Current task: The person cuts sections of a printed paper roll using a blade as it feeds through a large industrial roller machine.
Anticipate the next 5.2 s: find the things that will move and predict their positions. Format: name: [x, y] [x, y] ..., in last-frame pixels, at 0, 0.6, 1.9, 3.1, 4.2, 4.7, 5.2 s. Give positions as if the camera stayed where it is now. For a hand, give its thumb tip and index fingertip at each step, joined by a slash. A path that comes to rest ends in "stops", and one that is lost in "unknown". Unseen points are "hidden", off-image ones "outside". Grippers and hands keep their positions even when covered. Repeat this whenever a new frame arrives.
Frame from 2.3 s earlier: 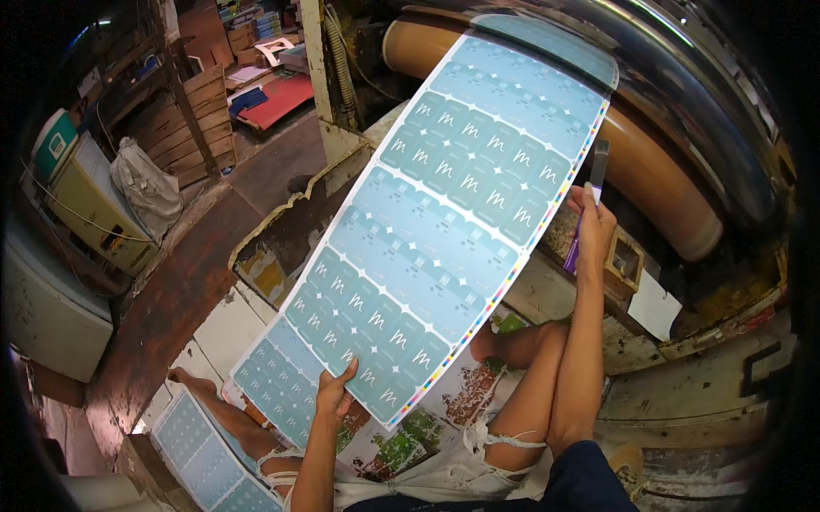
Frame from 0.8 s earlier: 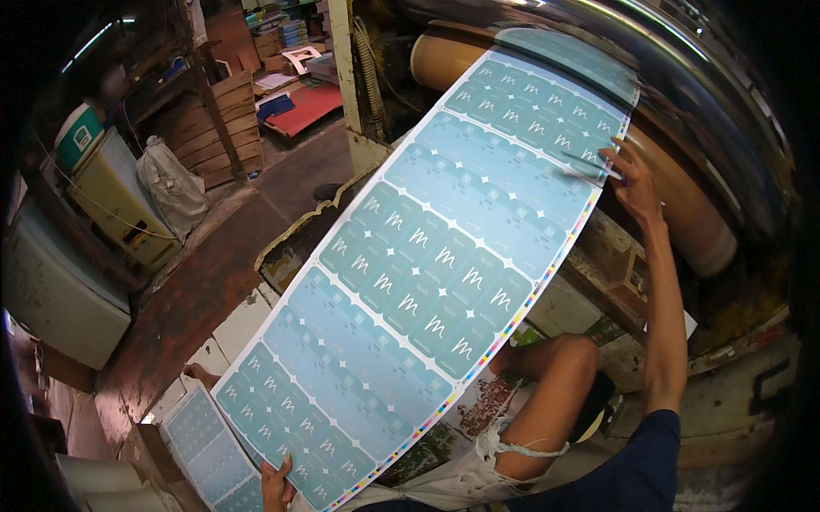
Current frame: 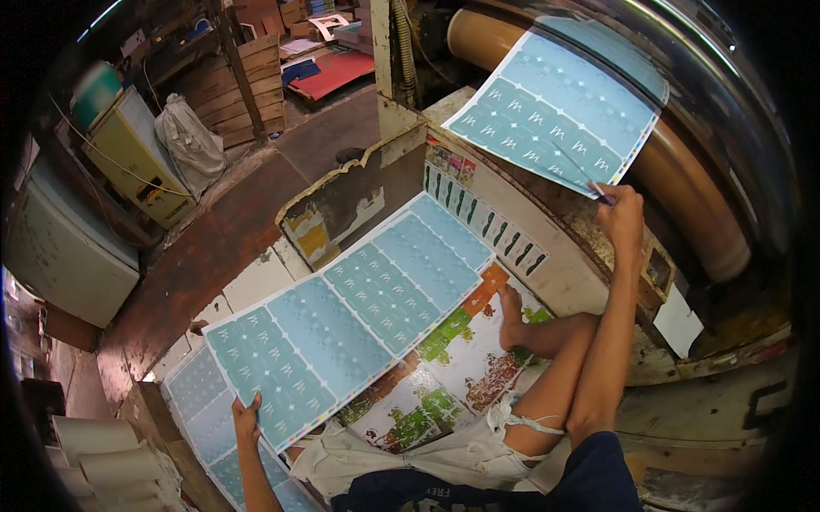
purple-handled blade: [592, 187] [549, 210] [464, 283] [635, 190] [616, 187] [593, 172] [562, 184]
blue printed paper sheet: [343, 320] [370, 308] [363, 313] [315, 327] hidden hidden hidden
blue printed paper sheet: [564, 109] [528, 148] [537, 152] [497, 192] [416, 289] [396, 306] [345, 320]
blue printed paper sheet: hidden hidden hidden hidden [557, 102] [558, 114] [552, 122]
left hand: [261, 396]/[256, 386] [283, 373]/[271, 364] [372, 372]/[335, 352] [379, 350]/[376, 336] [302, 419]/[299, 405] [284, 441]/[278, 435] [274, 404]/[269, 402]
right hand: [606, 206]/[600, 185] [560, 223]/[553, 214] [489, 292]/[496, 288] [641, 179]/[631, 179] [617, 189]/[627, 163] [612, 192]/[592, 171] [575, 206]/[566, 191]

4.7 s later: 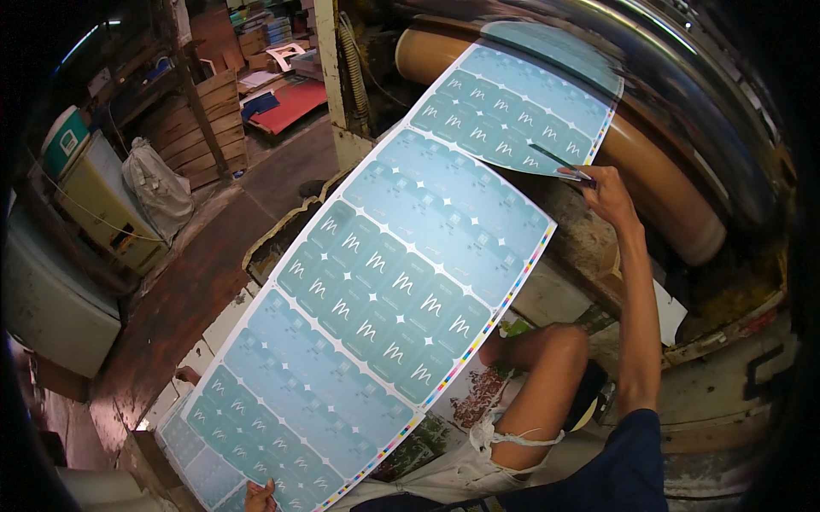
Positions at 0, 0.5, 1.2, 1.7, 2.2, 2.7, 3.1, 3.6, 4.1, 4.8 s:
purple-handled blade: [568, 168] [536, 184] [502, 200] [465, 258] [434, 309] [541, 186] [606, 165] [618, 176] [613, 150] [610, 171]
blue printed paper sheet: [365, 335] [312, 355] [347, 328] [344, 329] [299, 360] [299, 360] [299, 360] [299, 360] hidden hidden
blue printed paper sheet: [525, 109] [519, 118] [514, 133] [500, 160] [485, 178] [453, 221] [455, 213] [457, 214] [435, 241] [380, 307]
blue printed paper sheet: hidden hidden hidden hidden hidden hidden hidden hidden [547, 67] [541, 87]
left hand: [265, 487]/[259, 482] [248, 450]/[243, 449] [285, 407]/[259, 402] [365, 422]/[343, 401] [404, 296]/[417, 295] [401, 352]/[400, 341] [388, 374]/[384, 363] [349, 386]/[342, 370] [327, 411]/[318, 394] [252, 472]/[243, 459]
right hand: [591, 187]/[567, 167] [552, 206]/[540, 192] [509, 221]/[520, 226] [482, 276]/[501, 274] [468, 332]/[479, 315] [538, 199]/[534, 209] [600, 162]/[591, 165] [625, 163]/[617, 163] [615, 138]/[607, 139] [588, 162]/[586, 167]

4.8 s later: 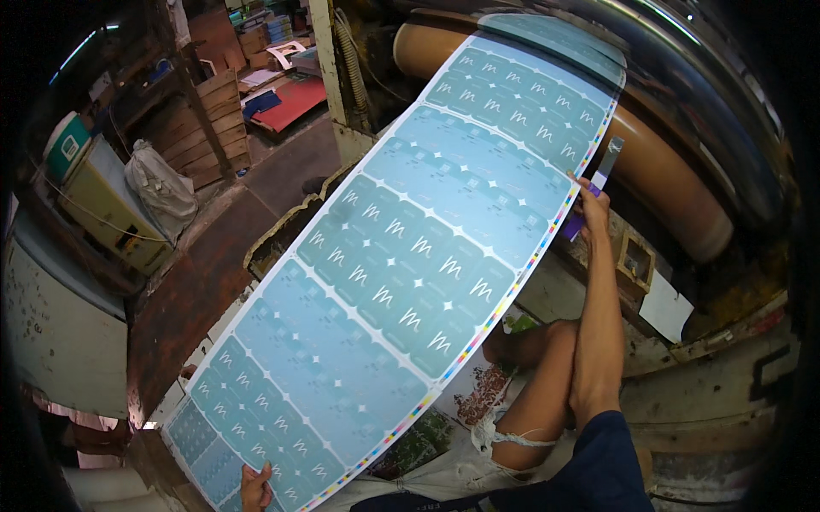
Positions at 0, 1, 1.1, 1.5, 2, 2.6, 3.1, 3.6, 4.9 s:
purple-handled blade: [594, 186] [612, 134] [624, 134] [612, 136] [602, 148] [592, 162] [631, 212] [653, 175] [618, 174]
blue printed paper sheet: [372, 326] [346, 327] [360, 322] [363, 312] [375, 334] [375, 334] [375, 334] hidden hidden
blue printed paper sheet: [525, 102] [514, 140] [526, 148] [494, 170] [490, 176] [509, 178] [465, 221] [452, 226] [442, 286]
left hand: [265, 469]/[257, 458] [283, 412]/[278, 405] [298, 405]/[294, 399] [349, 375]/[330, 360] [451, 461]/[525, 452] [389, 265]/[407, 248] [371, 326]/[362, 310] [355, 360]/[344, 346] [350, 428]/[343, 416]
right hand: [572, 178]/[572, 182] [616, 150]/[577, 130] [627, 155]/[588, 136] [608, 160]/[568, 137] [602, 155]/[559, 130] [618, 156]/[578, 128] [656, 203]/[621, 199] [658, 159]/[649, 163] [622, 176]/[628, 151]

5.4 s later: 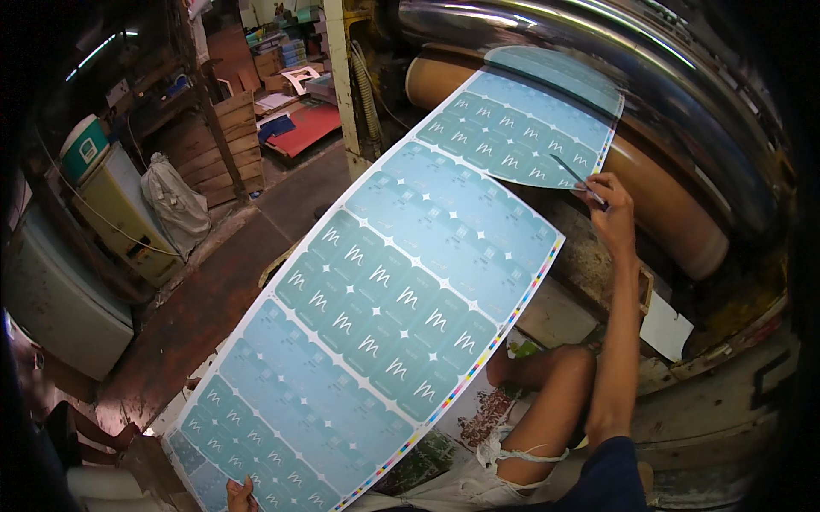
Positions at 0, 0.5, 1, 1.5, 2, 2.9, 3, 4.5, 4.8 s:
purple-handled blade: [582, 184] [554, 206] [491, 239] [421, 302] [383, 359] [607, 188] [610, 187] [635, 165] [623, 153]
blue printed paper sheet: [365, 346] [317, 381] [327, 361] [321, 362] [249, 385] [249, 385] [249, 385] hidden hidden
blue printed paper sheet: [525, 125] [533, 132] [503, 145] [476, 184] [467, 202] [466, 224] [468, 226] [371, 323] [360, 329]
left hand: [244, 479]/[237, 470] [208, 460]/[204, 457] [241, 427]/[239, 426] [287, 436]/[256, 416] [326, 328]/[374, 328] [359, 381]/[359, 370] [360, 382]/[360, 372] [230, 480]/[223, 461] [223, 485]/[215, 466]
right hand: [592, 196]/[583, 181] [582, 226]/[564, 207] [526, 260]/[507, 248] [446, 319]/[455, 318] [427, 371]/[426, 367] [611, 165]/[592, 181] [613, 166]/[594, 181] [621, 136]/[611, 151] [595, 137]/[598, 145]

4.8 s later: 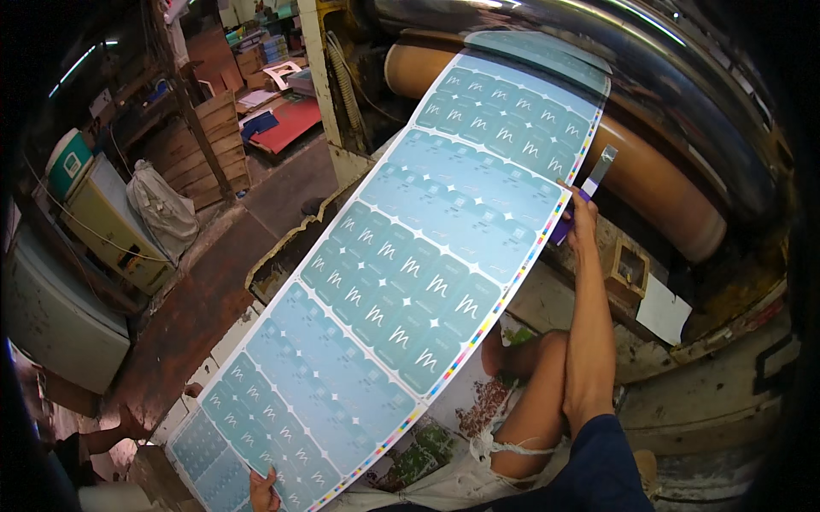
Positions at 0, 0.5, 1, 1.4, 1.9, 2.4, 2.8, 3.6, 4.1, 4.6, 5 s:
purple-handled blade: [586, 192] [593, 182] [565, 202] [574, 190] [588, 215] [598, 232] [592, 227] [578, 229] [585, 187] [595, 152] [572, 140]
blue printed paper sheet: [372, 330] [334, 379] [341, 353] [356, 348] [296, 401] [296, 401] [296, 401] [296, 401] hidden hidden hidden
blue printed paper sheet: [512, 115] [511, 144] [447, 219] [468, 228] [504, 248] [505, 275] [462, 253] [428, 274] [425, 277] [421, 270] [429, 266]
blue printed paper sheet: hidden hidden hidden hidden hidden hidden hidden hidden [524, 107] [524, 92] [530, 77]
left hand: [272, 472]/[263, 458] [251, 463]/[243, 455] [277, 427]/[273, 420] [330, 391]/[307, 378] [424, 297]/[445, 284] [410, 337]/[411, 326] [388, 355]/[380, 344] [340, 390]/[329, 378] [330, 406]/[316, 396] [325, 400]/[312, 390] [339, 398]/[324, 390]
right hand: [562, 179]/[565, 184] [605, 179]/[564, 167] [567, 233]/[526, 202] [575, 218]/[543, 187] [582, 219]/[557, 190] [586, 219]/[567, 202] [597, 211]/[576, 220] [586, 217]/[580, 214] [590, 173]/[588, 170] [585, 161]/[590, 155] [584, 145]/[571, 117]

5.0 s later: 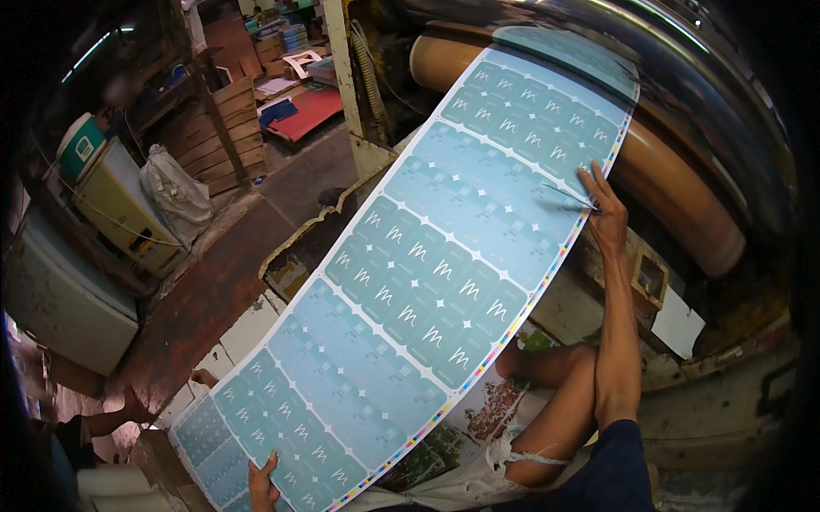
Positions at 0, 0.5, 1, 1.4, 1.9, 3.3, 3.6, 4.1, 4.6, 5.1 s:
purple-handled blade: [579, 198] [463, 356] [404, 385] [384, 384] [340, 411] [278, 491] [289, 497] [558, 289] [569, 308] [542, 294]
blue printed paper sheet: [391, 326] [276, 423] [264, 428] [283, 415] [282, 409] [178, 486] [178, 486] [178, 486] hidden hidden
blue printed paper sheet: [538, 115] [431, 266] [392, 303] [381, 316] [370, 333] [365, 352] [369, 347] [354, 351] [336, 377] [286, 407]
blue printed paper sheet: hidden hidden hidden hidden hidden hidden hidden [507, 157] [489, 178] [481, 197]
left hand: [274, 457]/[261, 444] [193, 495]/[183, 483] [201, 468]/[195, 462] [224, 453]/[194, 443] [258, 485]/[224, 463] [234, 432]/[247, 426] [284, 454]/[284, 442] [242, 466]/[238, 451] [227, 480]/[225, 467] [196, 493]/[191, 479]
right hand: [592, 206]/[583, 170] [479, 371]/[465, 348] [412, 402]/[416, 397] [387, 403]/[407, 407] [354, 427]/[376, 425] [304, 497]/[313, 488] [312, 504]/[322, 491] [556, 272]/[547, 264] [545, 291]/[539, 300] [515, 289]/[517, 294]

